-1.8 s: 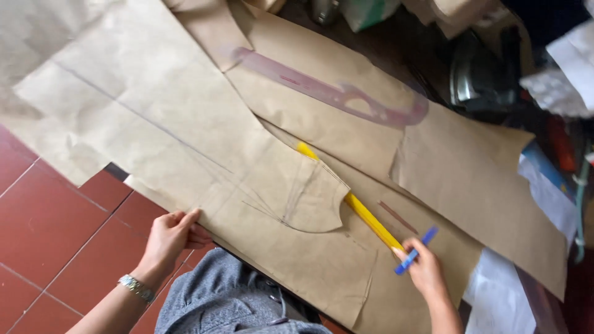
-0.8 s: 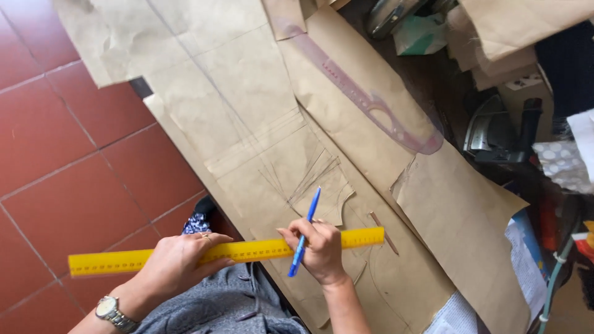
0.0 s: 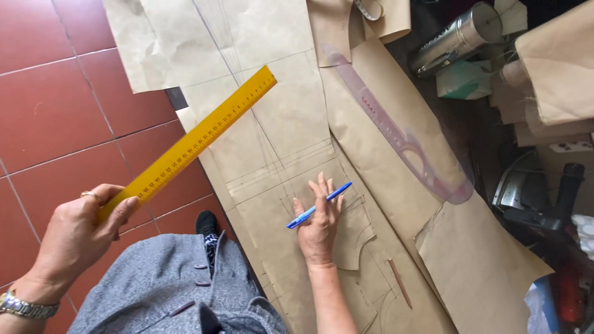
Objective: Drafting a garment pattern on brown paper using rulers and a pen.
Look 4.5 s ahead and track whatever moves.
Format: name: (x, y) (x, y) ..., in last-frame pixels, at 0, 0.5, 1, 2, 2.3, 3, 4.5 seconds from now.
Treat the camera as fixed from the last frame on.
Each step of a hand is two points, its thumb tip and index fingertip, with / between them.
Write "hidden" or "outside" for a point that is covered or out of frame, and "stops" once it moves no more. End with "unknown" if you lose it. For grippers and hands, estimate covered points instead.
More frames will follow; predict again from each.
yellow straight ruler: (135, 193) (165, 179) (197, 210) (205, 209) (205, 209) (211, 206) (214, 199)
blue ballpoint pen: (319, 205) (317, 208) (319, 207) (323, 200) (318, 187) (319, 187) (389, 324)
left hand: (132, 203)/(128, 196) (154, 188)/(148, 187) (190, 215)/(179, 215) (194, 216)/(183, 214) (195, 216)/(182, 215) (214, 208)/(207, 204) (218, 206)/(203, 206)
right hand: (295, 201)/(309, 184) (295, 202)/(306, 189) (299, 200)/(307, 190) (304, 192)/(311, 182) (300, 180)/(308, 169) (301, 179)/(304, 172) (375, 305)/(380, 302)

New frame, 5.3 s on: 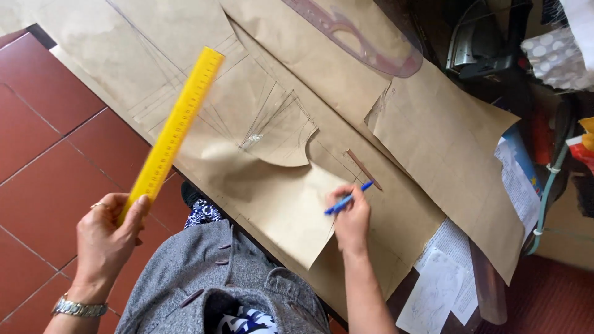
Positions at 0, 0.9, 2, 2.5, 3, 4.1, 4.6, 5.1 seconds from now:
yellow straight ruler: (144, 188) (172, 259) (202, 233) stops
blue ballpoint pen: (349, 198) hidden hidden hidden hidden hidden (349, 48) (365, 169)
brown paper bodice pattern with darts: (176, 79) (200, 31) (206, 53) (215, 56) (221, 58) hidden (220, 96) (217, 77)
left hand: (145, 203)/(142, 205) (167, 278)/(165, 274) (214, 226)/(206, 226) (211, 225)/(208, 222) (212, 224)/(209, 222) (212, 223)/(211, 221) (215, 223)/(209, 222) (214, 224)/(205, 222)
right hand: (329, 194)/(336, 194) outside outside unknown

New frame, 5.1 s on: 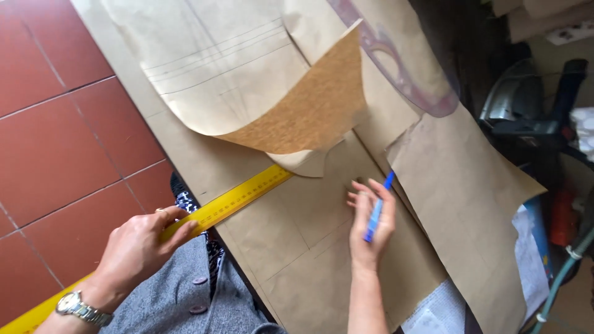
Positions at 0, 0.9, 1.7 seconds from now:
blue ballpoint pen: (379, 206) (252, 118) (277, 122)
brown paper bodice pattern with darts: (241, 65) (209, 62) (220, 71)
right hand: (365, 196)/(371, 183) (224, 131)/(228, 109) (252, 127)/(254, 108)

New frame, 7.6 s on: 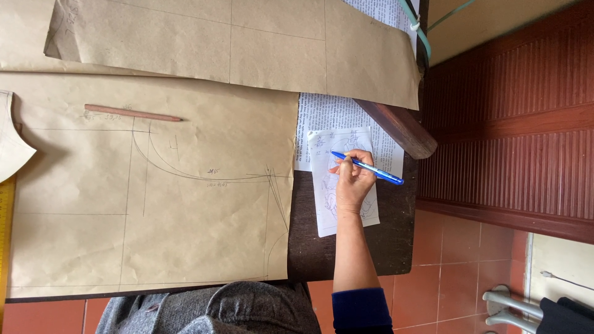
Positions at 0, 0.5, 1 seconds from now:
right hand: (345, 160)/(346, 156) (346, 160)/(347, 155) (335, 160)/(334, 157)

